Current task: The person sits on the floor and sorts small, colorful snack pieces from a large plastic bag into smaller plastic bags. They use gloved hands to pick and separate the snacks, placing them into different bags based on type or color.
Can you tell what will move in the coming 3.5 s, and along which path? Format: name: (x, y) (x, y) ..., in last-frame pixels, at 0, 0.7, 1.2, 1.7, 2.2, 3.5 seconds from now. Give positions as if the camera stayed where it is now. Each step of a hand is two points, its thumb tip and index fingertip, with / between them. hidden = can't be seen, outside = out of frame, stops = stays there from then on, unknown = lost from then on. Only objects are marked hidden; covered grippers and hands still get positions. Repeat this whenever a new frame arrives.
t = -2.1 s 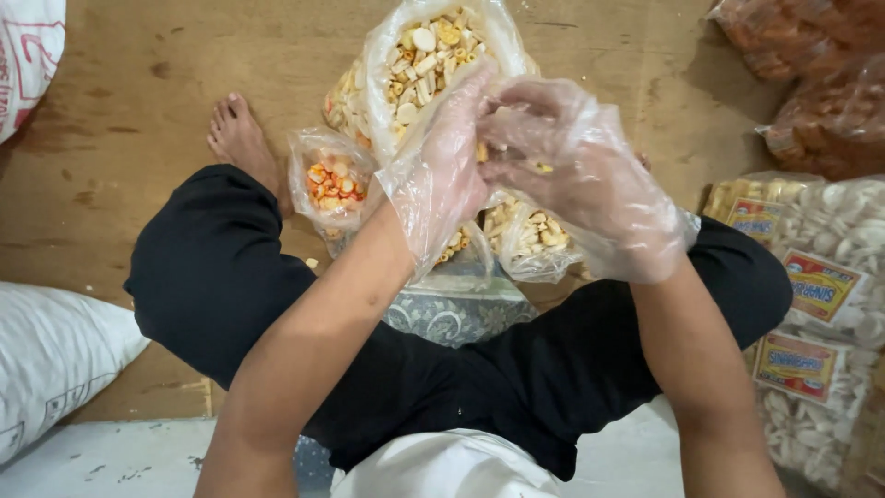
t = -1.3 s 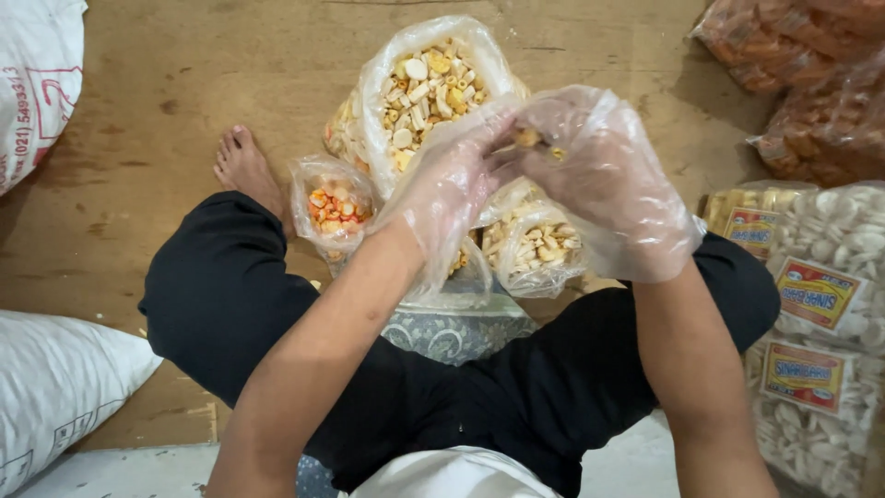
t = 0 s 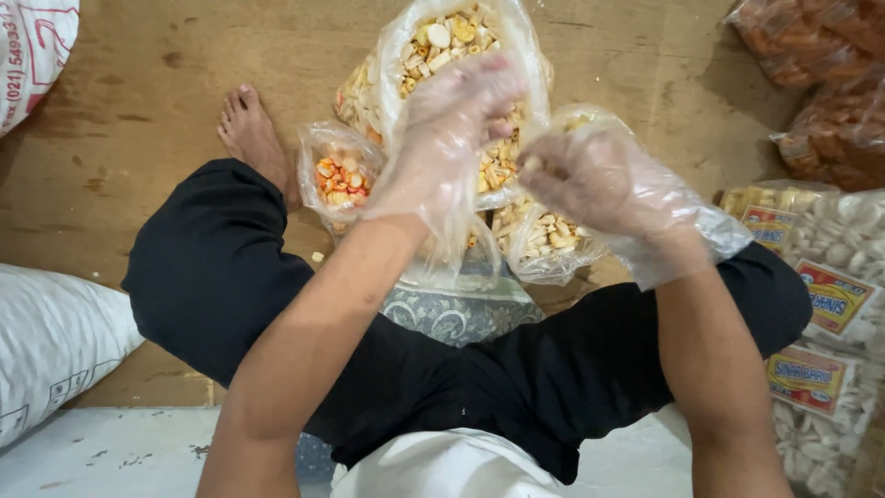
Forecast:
left hand: (522, 92)/(514, 66) (488, 59)/(498, 51) (522, 49)/(530, 59) (514, 42)/(524, 51) (516, 39)/(526, 50) (491, 30)/(499, 37)
right hand: (523, 177)/(519, 180) (540, 160)/(537, 157) (512, 165)/(509, 174) (484, 179)/(480, 172) (477, 176)/(474, 154) (505, 136)/(464, 53)

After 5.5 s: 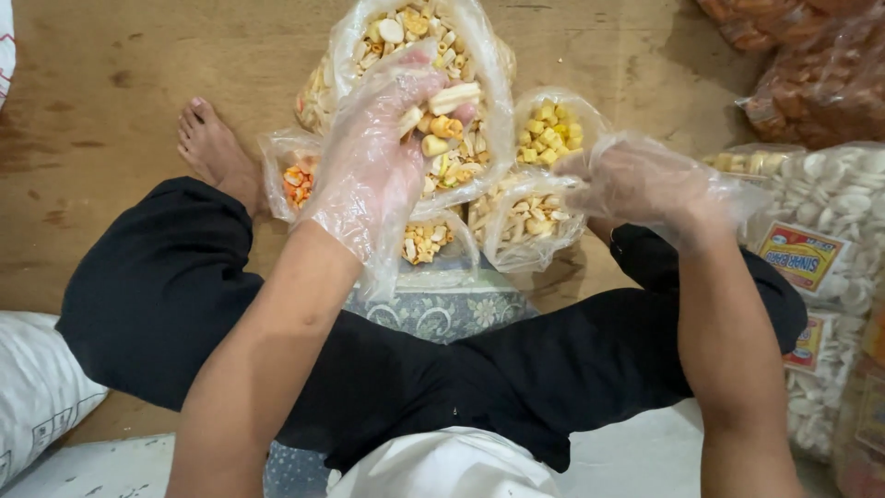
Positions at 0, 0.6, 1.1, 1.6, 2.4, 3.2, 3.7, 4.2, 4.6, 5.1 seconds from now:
handful of stick and ring snacks: (436, 122) (482, 137) (492, 146) (491, 146) (454, 132) (371, 74) (427, 100) (450, 100) (425, 98) (418, 119)
white stick snack piece: (455, 97) (504, 111) (571, 148) hidden hidden hidden hidden hidden hidden hidden
left hand: (441, 81)/(433, 57) (492, 93)/(484, 65) (517, 104)/(499, 71) (514, 98)/(504, 79) (457, 90)/(450, 73) (365, 22)/(374, 40) (428, 60)/(433, 41) (447, 63)/(451, 53) (423, 57)/(432, 59) (418, 81)/(425, 84)
right hand: (568, 194)/(553, 169) (511, 128)/(508, 102) (588, 140)/(583, 144) (559, 161)/(555, 139) (449, 152)/(449, 120) (449, 243)/(432, 225) (454, 164)/(452, 157) (451, 121)/(454, 123) (488, 153)/(495, 162) (485, 172)/(486, 155)

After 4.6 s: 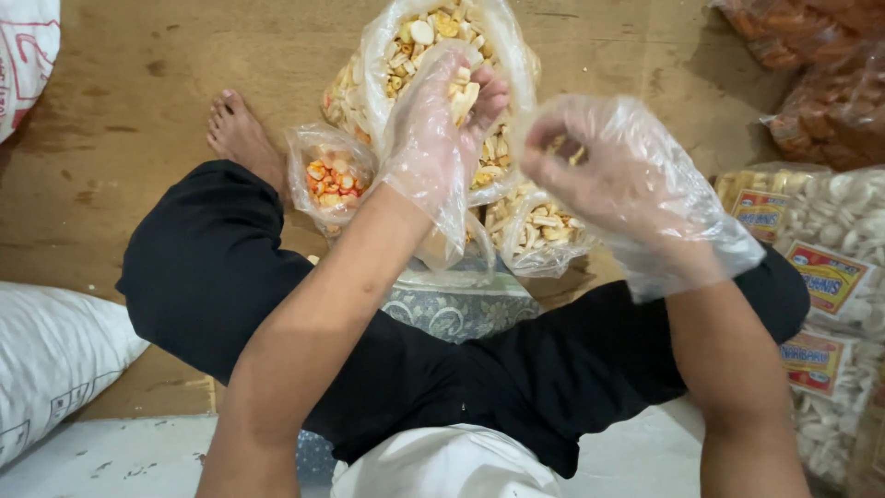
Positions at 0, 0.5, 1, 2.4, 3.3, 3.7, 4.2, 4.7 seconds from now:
handful of stick and ring snacks: (462, 97) (454, 117) (494, 110) (503, 116) (443, 141) (476, 145) (501, 144) (502, 162)
left hand: (464, 56)/(472, 59) (457, 79)/(463, 83) (498, 87)/(494, 75) (498, 86)/(499, 88) (443, 111)/(454, 106) (486, 118)/(485, 110) (518, 108)/(514, 102) (507, 127)/(507, 124)
right hand: (523, 153)/(529, 162) (519, 171)/(521, 154) (502, 140)/(501, 144) (509, 151)/(514, 111) (576, 232)/(577, 206) (550, 190)/(551, 161) (517, 150)/(541, 144) (511, 164)/(537, 162)

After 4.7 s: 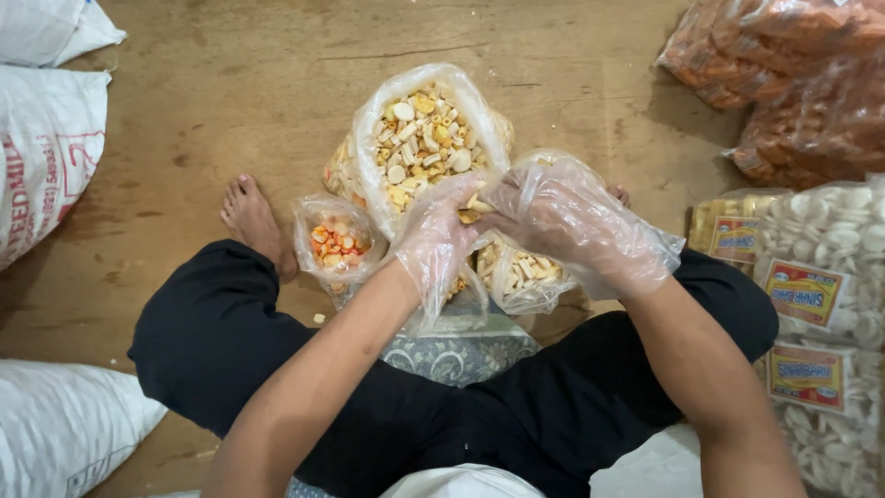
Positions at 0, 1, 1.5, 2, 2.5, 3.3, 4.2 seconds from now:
handful of stick and ring snacks: (473, 210) (484, 217) (426, 200) (461, 201) (477, 211) hidden hidden
left hand: (473, 181)/(474, 179) (494, 179)/(496, 186) (429, 206)/(432, 171) (472, 198)/(473, 174) (496, 182)/(491, 178) (554, 224)/(556, 235) (422, 164)/(404, 134)
right hand: (480, 212)/(505, 208) (508, 197)/(504, 174) (571, 254)/(585, 246) (521, 213)/(516, 181) (506, 220)/(501, 204) (567, 234)/(569, 252) (435, 163)/(434, 121)

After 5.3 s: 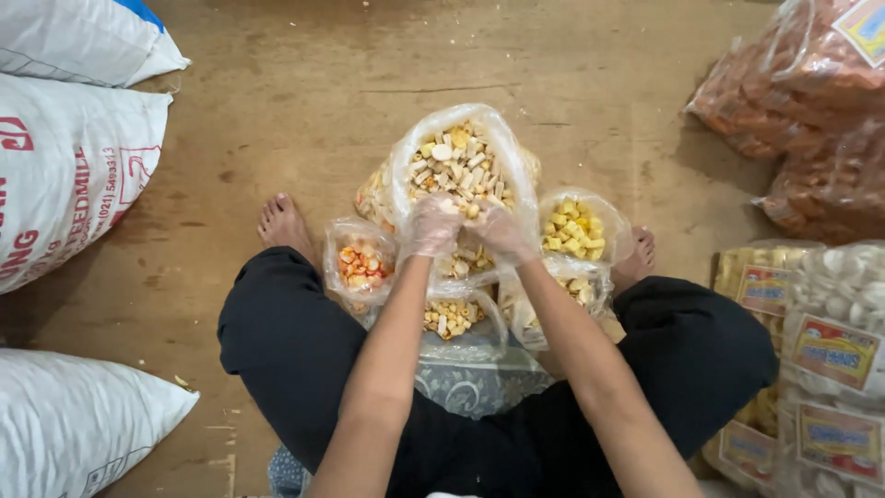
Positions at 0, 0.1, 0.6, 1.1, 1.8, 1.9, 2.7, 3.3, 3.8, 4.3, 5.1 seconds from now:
handful of mixed snack pieces: (467, 210) (462, 207) (504, 181) (493, 185) (490, 188) (490, 186) (491, 205) (494, 205) (495, 218) (498, 233) (485, 214)
yellow cube snack piece: hidden hidden hidden hidden hidden hidden hidden (509, 207) (486, 202) (495, 209) hidden
flat pale round cracker: hidden hidden hidden hidden hidden hidden hidden (491, 231) (493, 233) (499, 251) (482, 239)
left hand: (463, 213)/(458, 205) (465, 212)/(460, 199) (504, 198)/(495, 180) (518, 205)/(501, 199) (488, 172)/(492, 154) (486, 167)/(497, 158) (483, 153)/(508, 163) (483, 164)/(510, 172) (498, 173)/(502, 194) (512, 186)/(522, 198) (486, 182)/(488, 194)
right hand: (466, 243)/(462, 225) (469, 235)/(475, 208) (476, 217)/(488, 184) (480, 214)/(483, 176) (473, 208)/(475, 177) (473, 206)/(477, 178) (481, 225)/(470, 191) (495, 231)/(485, 172) (482, 226)/(478, 193) (485, 239)/(494, 227) (597, 219)/(617, 220)

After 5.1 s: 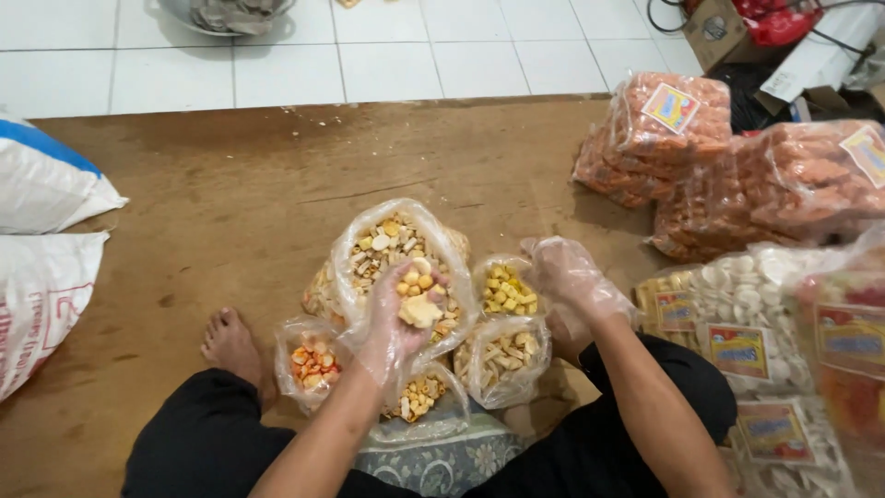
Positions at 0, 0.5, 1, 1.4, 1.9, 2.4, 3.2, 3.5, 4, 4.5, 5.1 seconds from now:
handful of mixed snack pieces: (418, 288) (419, 262) (398, 298) (411, 291) (407, 286) (396, 293) (377, 272) (376, 272) (380, 274) (380, 277) (397, 278)
flat pale round cracker: (420, 311) (426, 278) (467, 325) (492, 354) stops
left hand: (413, 261)/(417, 270) (414, 239)/(423, 248) (383, 269)/(399, 275) (395, 262)/(414, 268) (396, 260)/(405, 263) (383, 264)/(399, 271) (362, 246)/(383, 248) (366, 250)/(381, 245) (368, 250)/(386, 248) (368, 251)/(386, 249) (391, 251)/(394, 249)
right hand: (512, 276)/(529, 274) (424, 287)/(434, 283) (504, 362)/(511, 358) (461, 296)/(458, 278) (427, 301)/(432, 285) (437, 292)/(458, 289) (443, 390)/(442, 389) (438, 385)/(435, 391) (422, 403)/(437, 402) (439, 390)/(451, 391) (410, 275)/(416, 259)

